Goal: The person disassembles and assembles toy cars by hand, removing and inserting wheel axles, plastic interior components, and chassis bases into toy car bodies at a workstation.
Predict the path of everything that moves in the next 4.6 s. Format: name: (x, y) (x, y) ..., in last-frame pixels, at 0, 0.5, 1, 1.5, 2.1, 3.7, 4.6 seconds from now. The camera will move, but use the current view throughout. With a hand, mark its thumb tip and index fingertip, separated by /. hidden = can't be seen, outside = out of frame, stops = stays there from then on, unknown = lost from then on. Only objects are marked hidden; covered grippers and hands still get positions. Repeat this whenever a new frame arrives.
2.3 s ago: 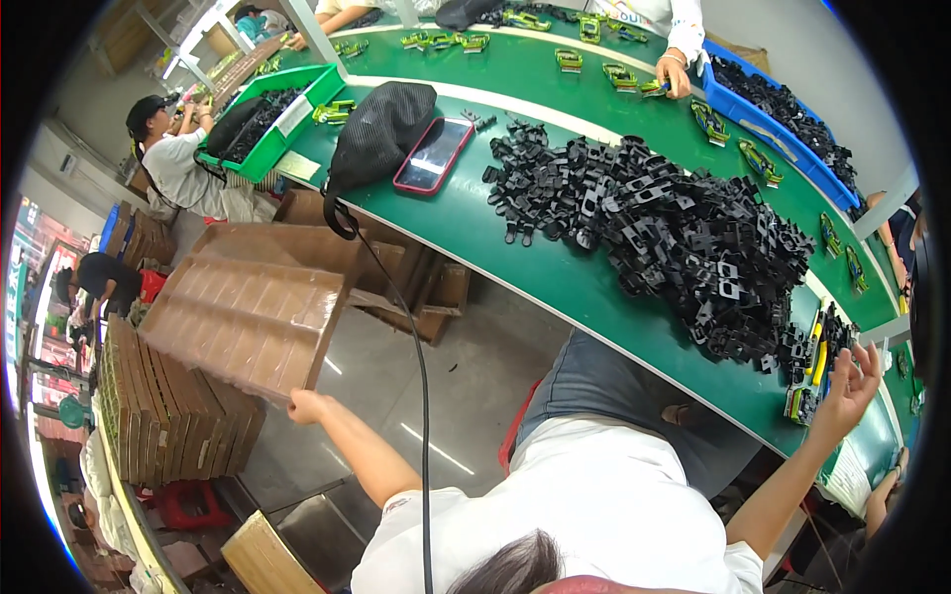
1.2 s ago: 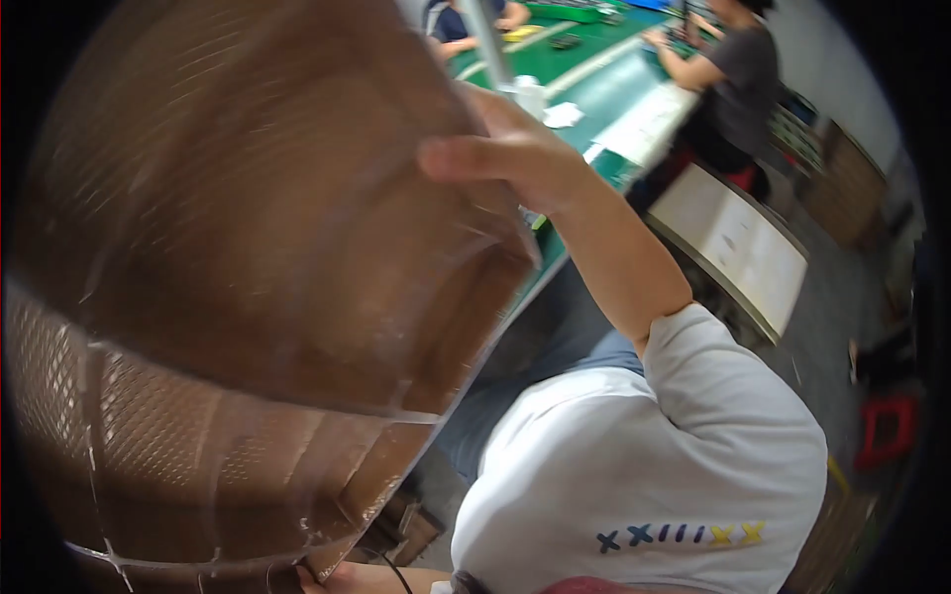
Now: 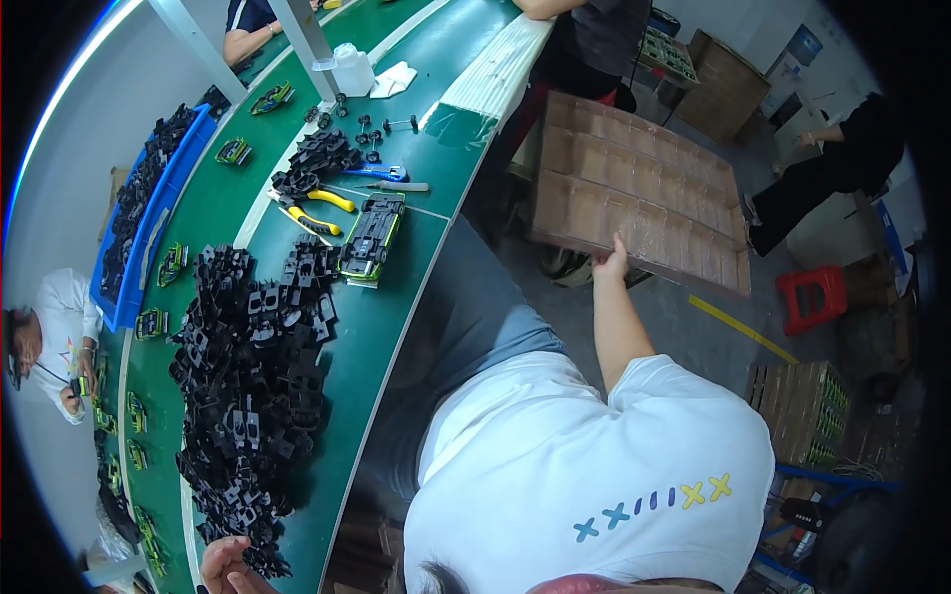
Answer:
brown compartment tray: (642, 193) (622, 176) (558, 174) stops
green toy car body: (371, 241) (371, 241) (371, 241) (371, 241) (376, 238) (385, 314) (370, 311)
black chassis base plate: (371, 236) (371, 236) (371, 236) (371, 236) (374, 233) (383, 311) (369, 309)
wheel axle with black wheels: hidden hidden hidden hidden hidden (370, 293) (349, 291)
left hand: (229, 576)/(216, 549) (235, 586)/(227, 556) outside (363, 422)/(371, 417) (345, 252)/(373, 271) (383, 315)/(380, 294) (365, 306)/(368, 296)
right hand: (611, 231)/(611, 234) (563, 180)/(555, 183) (503, 143)/(510, 152) (414, 217)/(381, 179) (409, 229)/(378, 190) (415, 270)/(379, 235) (509, 271)/(431, 284)

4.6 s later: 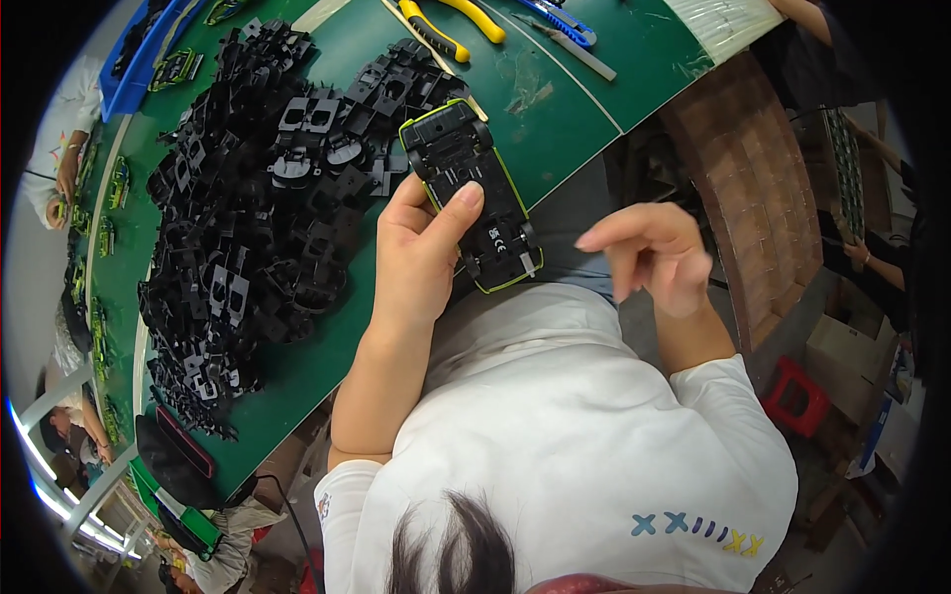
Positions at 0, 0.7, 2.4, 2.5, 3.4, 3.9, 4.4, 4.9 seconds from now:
green toy car body: (471, 196) (434, 207) (420, 206) (420, 205) (437, 226) (438, 221) stops
black chassis base plate: (471, 193) (433, 207) (420, 204) (420, 203) (437, 225) (437, 221) stops
wheel axle with black wheels: (450, 151) (379, 195) (371, 198) (372, 198) (392, 190) (389, 189) (387, 196) (378, 196)
wheel axle with black wheels: (499, 251) (494, 222) (483, 209) (484, 208) (487, 262) (487, 250) (494, 239) (488, 238)
left hand: (467, 187)/(472, 168) (455, 198)/(422, 156) (447, 189)/(408, 155) (448, 189)/(410, 155) (451, 220)/(451, 169) (460, 213)/(447, 168) (460, 208)/(433, 162) (458, 206)/(437, 162)
right hand: (698, 303)/(576, 216) (473, 253)/(505, 169) (481, 227)/(514, 204) (484, 228)/(517, 203) (648, 265)/(566, 182) (562, 282)/(567, 202) (485, 268)/(519, 195) (507, 273)/(543, 184)

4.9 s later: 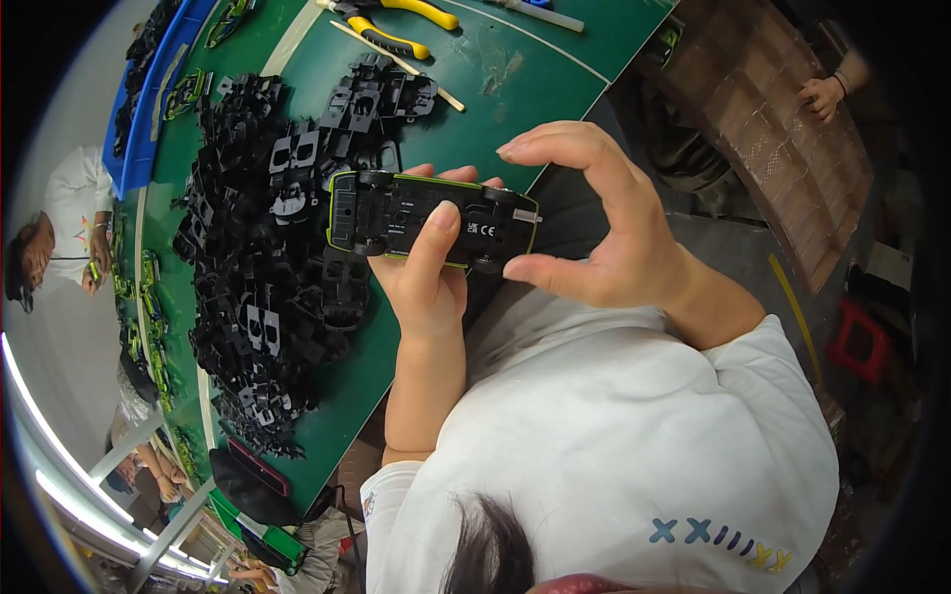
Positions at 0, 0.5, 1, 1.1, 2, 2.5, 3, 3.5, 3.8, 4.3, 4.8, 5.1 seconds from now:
green toy car body: (432, 221) (435, 222) (438, 218) (435, 215) (438, 215) (435, 212) (425, 214) (435, 218) (433, 205) (444, 209) (447, 204) (463, 211)
black chassis base plate: (429, 221) (432, 222) (435, 218) (432, 215) (435, 215) (432, 211) (422, 214) (431, 216) (429, 202) (442, 208) (445, 203) (460, 208)
wheel axle with black wheels: (371, 212) (378, 216) (386, 211) (384, 210) (386, 208) (380, 207) (364, 212) (385, 211) (383, 191) (401, 180) (403, 176) (430, 177)
wheel axle with black wheels: (492, 229) (499, 230) (501, 225) (502, 220) (502, 223) (497, 217) (482, 216) (500, 229) (496, 223) (496, 246) (498, 238) (508, 251)
left hand: (449, 205)/(425, 164) (456, 211)/(425, 165) (464, 205)/(424, 164) (464, 202)/(423, 163) (464, 202)/(425, 166) (457, 193)/(422, 164) (437, 195)/(409, 162) (456, 208)/(422, 161) (452, 202)/(422, 159) (461, 212)/(434, 161) (459, 208)/(447, 161) (484, 217)/(450, 158)
right hand: (515, 261)/(522, 163) (523, 206)/(525, 178) (522, 194)/(524, 183) (523, 191)/(527, 183) (523, 197)/(515, 173) (519, 185)/(520, 159) (521, 251)/(532, 170) (504, 234)/(497, 175) (491, 229)/(497, 173) (660, 258)/(516, 161) (667, 262)/(528, 142) (650, 223)/(479, 96)

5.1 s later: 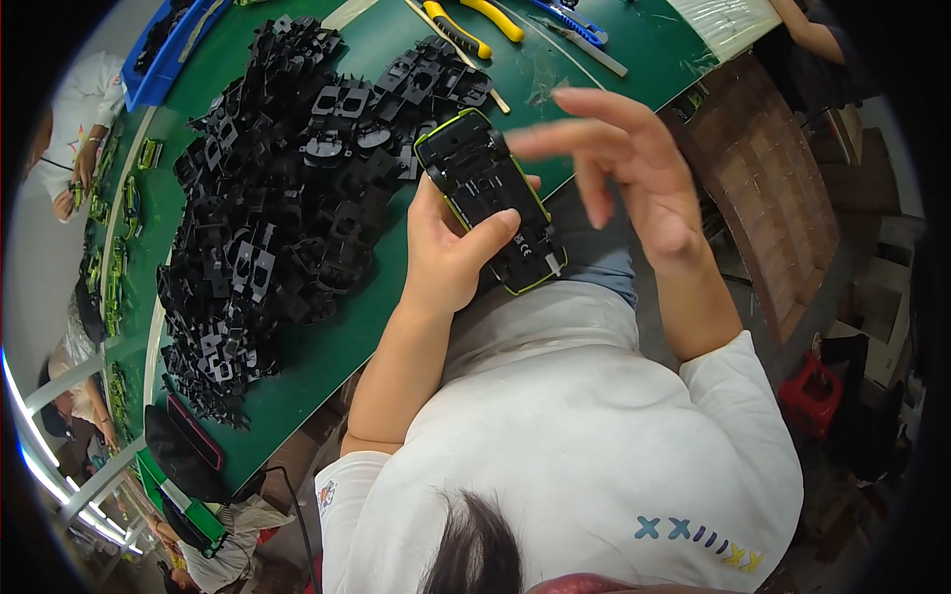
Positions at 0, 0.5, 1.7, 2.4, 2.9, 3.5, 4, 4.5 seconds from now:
green toy car body: (490, 202) (489, 201) (459, 181) (516, 157) (525, 152) (520, 153) (504, 146) (505, 148)
black chassis base plate: (489, 199) (486, 197) (466, 173) (525, 138) (525, 134) (520, 136) (511, 122) (636, 23)
wheel axle with black wheels: (470, 163) (465, 162) (413, 161) (478, 171) (486, 174) hidden hidden (471, 168)
wheel axle with black wheels: (523, 249) (523, 249) (515, 198) (555, 124) (553, 116) hidden hidden (540, 110)
left hand: (511, 212)/(490, 153) (507, 212)/(488, 157) (484, 179)/(440, 139) (500, 204)/(450, 134) (506, 200)/(465, 138) (505, 197)/(464, 150) (498, 191)/(438, 133) (500, 188)/(437, 140)
right hand: (687, 223)/(552, 102) (694, 191)/(549, 107) (497, 227)/(526, 136) (578, 165)/(550, 69) (577, 113)/(583, 73) (557, 92)/(581, 59) (554, 88)/(573, 56) (674, 4)/(690, 6)

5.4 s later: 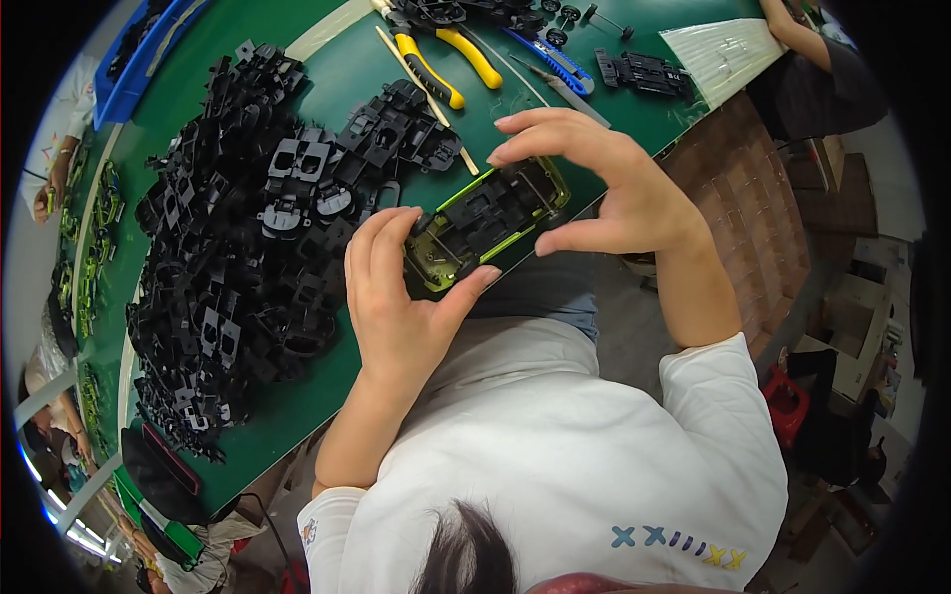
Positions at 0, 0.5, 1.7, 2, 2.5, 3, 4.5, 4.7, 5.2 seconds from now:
green toy car body: (486, 220) (485, 217) (485, 214) (495, 218) (492, 227) (499, 225) (464, 214) stops
black plastic car interior: (487, 212) (490, 206) (485, 209) (492, 216) (493, 217) (467, 204) (467, 278) stops
wheel axle with black wheels: (441, 247) (474, 92) (468, 105) stops
wheel axle with black wheels: (535, 193) (539, 92) (509, 98) stops
left hand: (477, 273)/(412, 217) (503, 120)/(437, 62) (448, 269)/(423, 235) (438, 267)/(425, 236) (435, 261)/(426, 228) (412, 255)/(397, 226) (467, 331)/(445, 253) (460, 320)/(454, 253) unknown
right hand: (544, 234)/(508, 157) (541, 124)/(514, 62) (545, 207)/(506, 147) (543, 237)/(509, 155) (537, 236)/(512, 154) (533, 237)/(515, 140) (516, 267)/(503, 227) (515, 271)/(500, 234) unknown

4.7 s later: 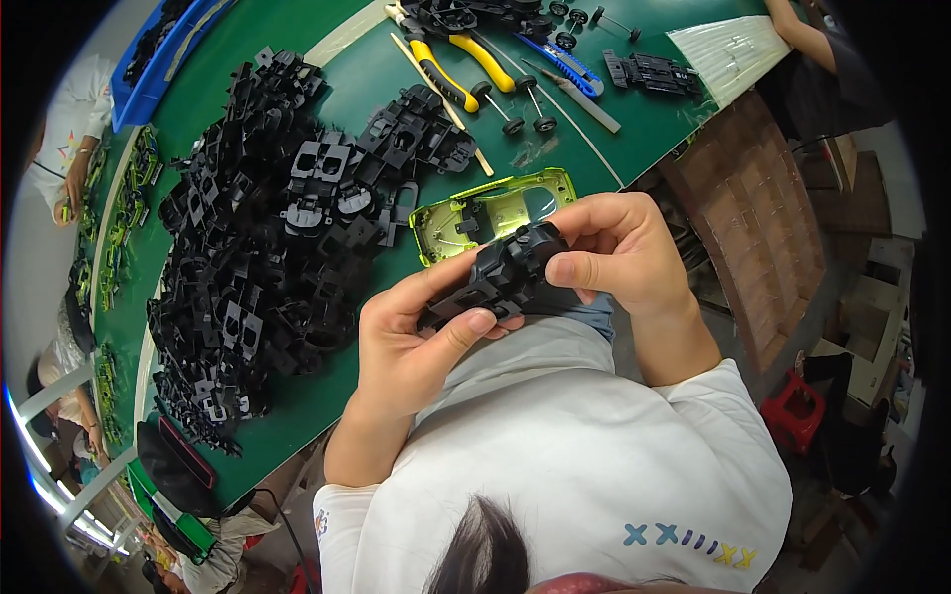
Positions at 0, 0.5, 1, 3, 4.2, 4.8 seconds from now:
green toy car body: (490, 212) (490, 212) (490, 212) (490, 212) (511, 213) (515, 218)
black plastic car interior: (498, 276) (498, 277) (498, 279) (438, 231) (514, 210) (521, 214)

